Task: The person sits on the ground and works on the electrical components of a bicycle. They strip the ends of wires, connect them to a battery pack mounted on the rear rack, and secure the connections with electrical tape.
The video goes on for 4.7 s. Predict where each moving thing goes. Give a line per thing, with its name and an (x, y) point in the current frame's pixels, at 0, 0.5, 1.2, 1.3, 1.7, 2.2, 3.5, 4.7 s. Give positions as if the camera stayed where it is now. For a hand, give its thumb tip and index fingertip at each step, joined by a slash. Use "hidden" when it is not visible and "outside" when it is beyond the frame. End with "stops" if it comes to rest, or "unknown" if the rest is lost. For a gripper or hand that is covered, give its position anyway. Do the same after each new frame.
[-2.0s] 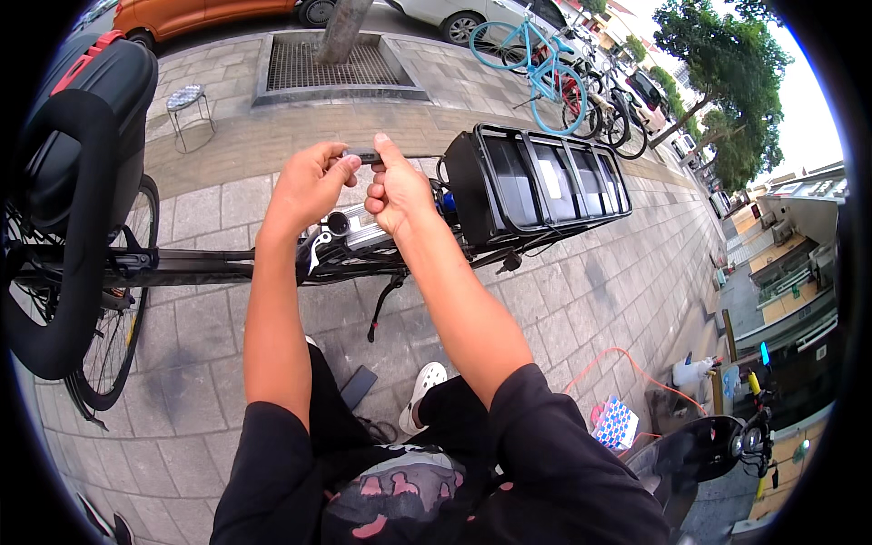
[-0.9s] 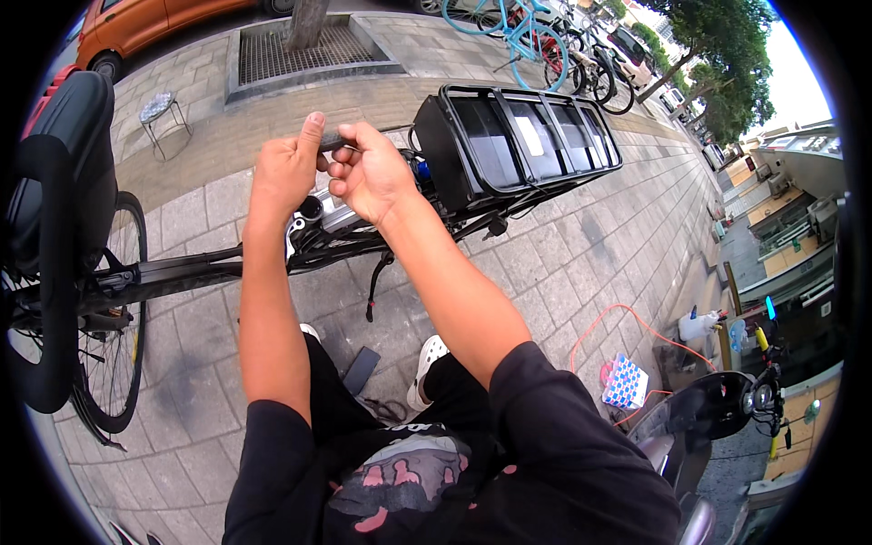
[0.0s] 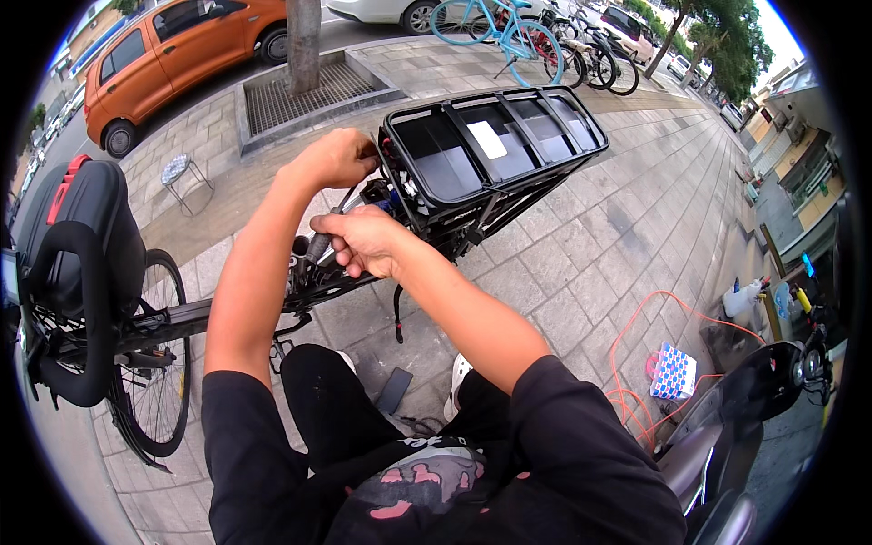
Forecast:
black rectangular cover plate: (401, 187) (401, 179) (393, 187) (388, 187) (400, 268) (450, 318) (433, 356) (407, 347)
dark-handled screwdriver: (322, 241) (445, 267) (418, 242) (410, 241) (447, 313) hidden (442, 359) hidden
left hand: (371, 164)/(364, 163) (378, 157)/(376, 156) (374, 158)/(371, 164) (366, 160)/(364, 168) (358, 280)/(354, 301) (406, 337)/(407, 348) (399, 358)/(396, 359) (394, 214)/(380, 192)
right hand: (314, 225)/(331, 240) (416, 274)/(420, 248) (412, 234)/(420, 212) (407, 235)/(415, 215) (434, 309)/(442, 299) (468, 321)/(474, 317) (435, 367)/(436, 372) (425, 338)/(429, 331)

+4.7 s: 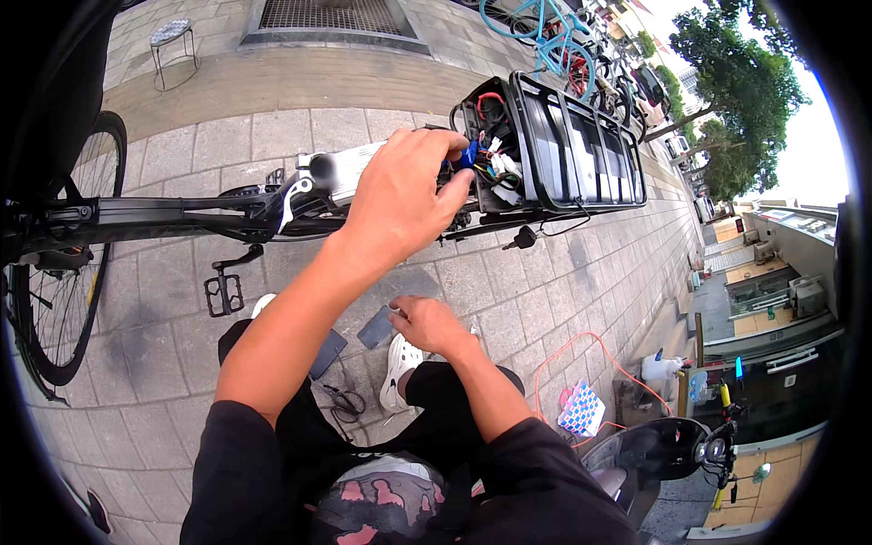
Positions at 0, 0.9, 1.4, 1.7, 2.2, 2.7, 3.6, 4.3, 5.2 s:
left hand: (461, 178)/(456, 146) (425, 160)/(429, 140) (435, 161)/(445, 145) (436, 165)/(445, 152) (475, 179)/(483, 121) (497, 190)/(494, 96) (486, 195)/(492, 106) (504, 192)/(483, 86) (455, 194)/(452, 169)
right hand: (395, 316)/(399, 308) (351, 302)/(351, 289) (358, 301)/(362, 290) (380, 284)/(380, 272) (434, 290)/(430, 283) (428, 295)/(423, 288) (436, 298)/(431, 293) (442, 309)/(438, 304) (464, 316)/(464, 313)

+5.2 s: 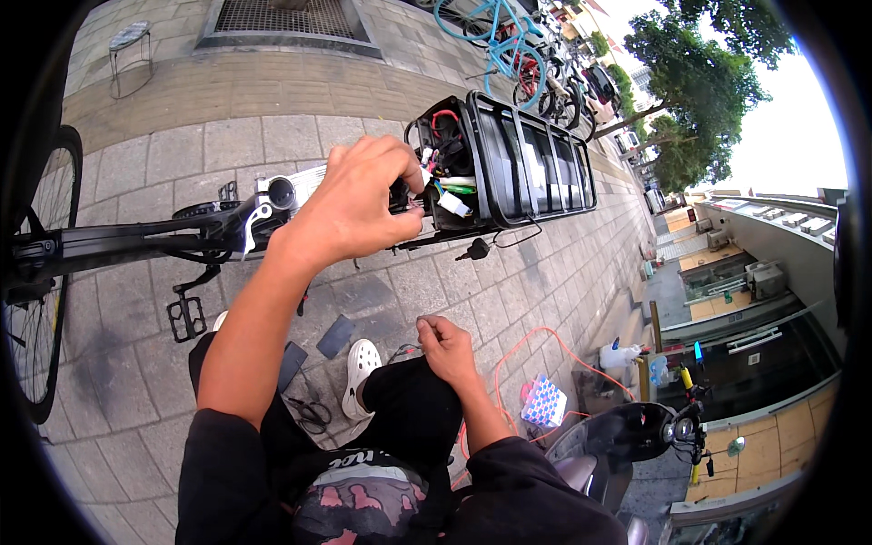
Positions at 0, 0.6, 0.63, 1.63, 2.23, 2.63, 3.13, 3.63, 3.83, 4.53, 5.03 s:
bundle of cables with connectors: (441, 174) (434, 171) (434, 171) (451, 157) (425, 158) (408, 163) (414, 146) (383, 155) (381, 154) (373, 150) (374, 149)
left hand: (410, 213)/(407, 188) (390, 169)/(385, 158) (390, 167)/(387, 155) (455, 155)/(446, 120) (400, 143)/(407, 122) (387, 144)/(403, 134) (410, 143)/(393, 136) (352, 142)/(360, 124) (344, 142)/(355, 122) (328, 138)/(337, 114) (328, 137)/(335, 117)
right hand: (421, 324)/(420, 321) (407, 315)/(407, 311) (408, 314)/(408, 311) (411, 318)/(412, 317) (411, 312)/(412, 303) (395, 243)/(434, 203) (344, 230)/(390, 183) (344, 238)/(384, 188) (365, 221)/(411, 180) (345, 228)/(373, 178) (381, 188)/(392, 163)

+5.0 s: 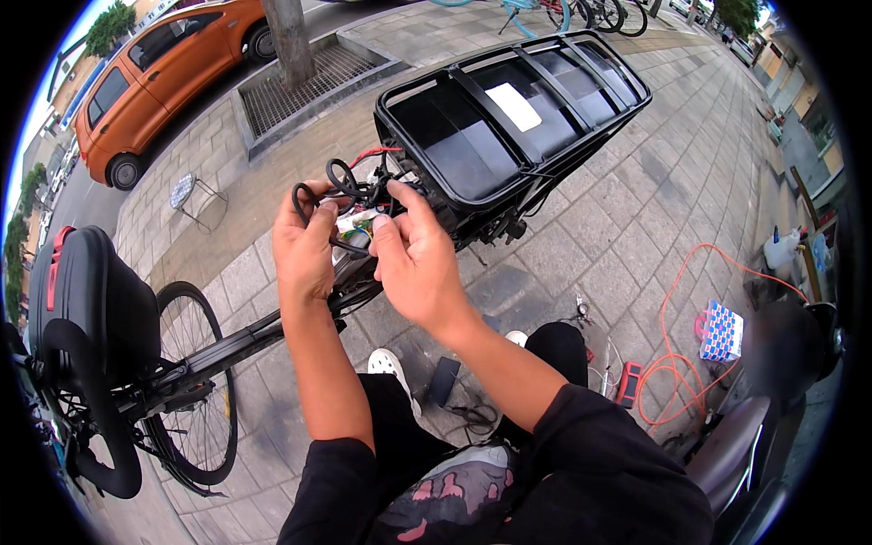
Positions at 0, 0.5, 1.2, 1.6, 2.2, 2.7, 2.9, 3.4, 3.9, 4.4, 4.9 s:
bundle of cables with connectors: (352, 202) (343, 206) (347, 205) (350, 191) (350, 198) (347, 197) (355, 199) (365, 186) stops
left hand: (331, 205)/(327, 185) (331, 205)/(329, 186) (335, 202)/(332, 184) (351, 189)/(336, 176) (347, 190)/(333, 174) (343, 186)/(339, 171) (343, 183)/(346, 168) (347, 194)/(343, 171) (335, 180)/(328, 162) (339, 184)/(341, 174) (389, 213)/(308, 165)
right hand: (380, 226)/(390, 194) (372, 212)/(372, 200) (378, 207)/(373, 188) (378, 208)/(379, 196) (375, 201)/(375, 187) (378, 205)/(377, 193) (387, 191)/(378, 184) (388, 153)/(388, 139) (387, 146)/(385, 133) (376, 150)/(363, 145) (373, 140)/(367, 137)

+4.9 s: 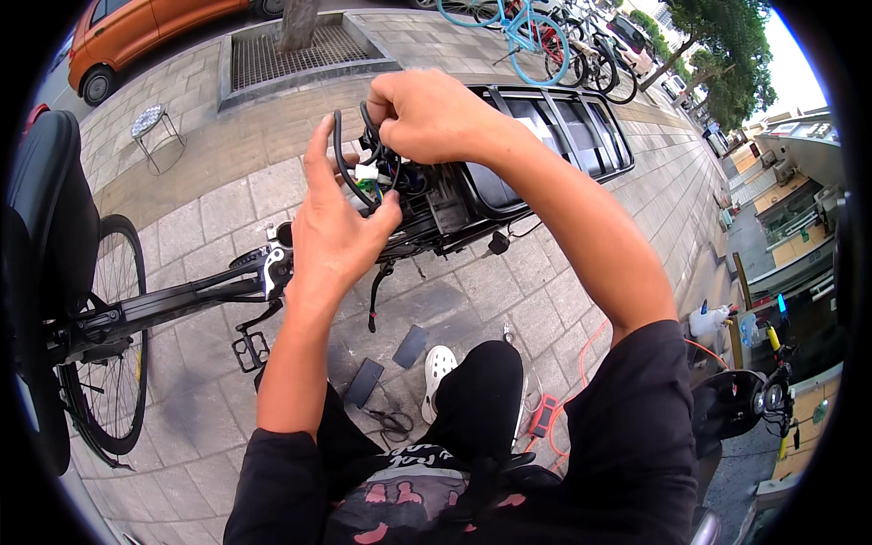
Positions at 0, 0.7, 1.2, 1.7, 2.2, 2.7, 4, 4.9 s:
bundle of cables with connectors: (371, 163) (352, 156) (349, 169) (359, 151) (351, 167) (358, 162) (352, 166) (345, 173)
left hand: (390, 198)/(326, 125) (355, 180)/(324, 119) (353, 187)/(349, 141) (360, 163)/(359, 166) (337, 173)/(347, 173) (346, 183)/(354, 179) (338, 171)/(345, 167) (331, 182)/(325, 176)
right hand: (399, 124)/(391, 119) (392, 133)/(385, 129) (387, 151)/(375, 140) (391, 218)/(380, 180) (375, 188)/(373, 180) (378, 177)/(375, 179) (373, 203)/(376, 184) (352, 217)/(357, 204)

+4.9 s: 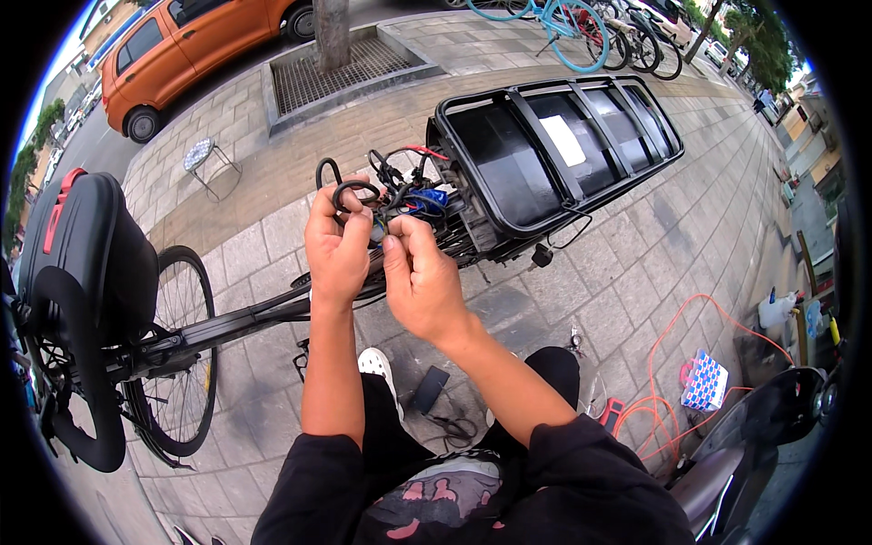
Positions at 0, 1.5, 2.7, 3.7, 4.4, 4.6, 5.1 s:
bundle of cables with connectors: (377, 199) (389, 192) (398, 186) (400, 183) stops
left hand: (365, 208)/(358, 204) (372, 201)/(367, 189) (386, 188)/(390, 177) (382, 180)/(391, 170) (383, 173)/(395, 168) (388, 172)/(399, 167) (371, 170)/(382, 159)
right hand: (389, 241)/(393, 227) (414, 212)/(417, 202) (423, 171)/(430, 160) (440, 174)/(440, 161) (427, 171)/(439, 158) (441, 165)/(454, 152) (434, 148)/(448, 137)

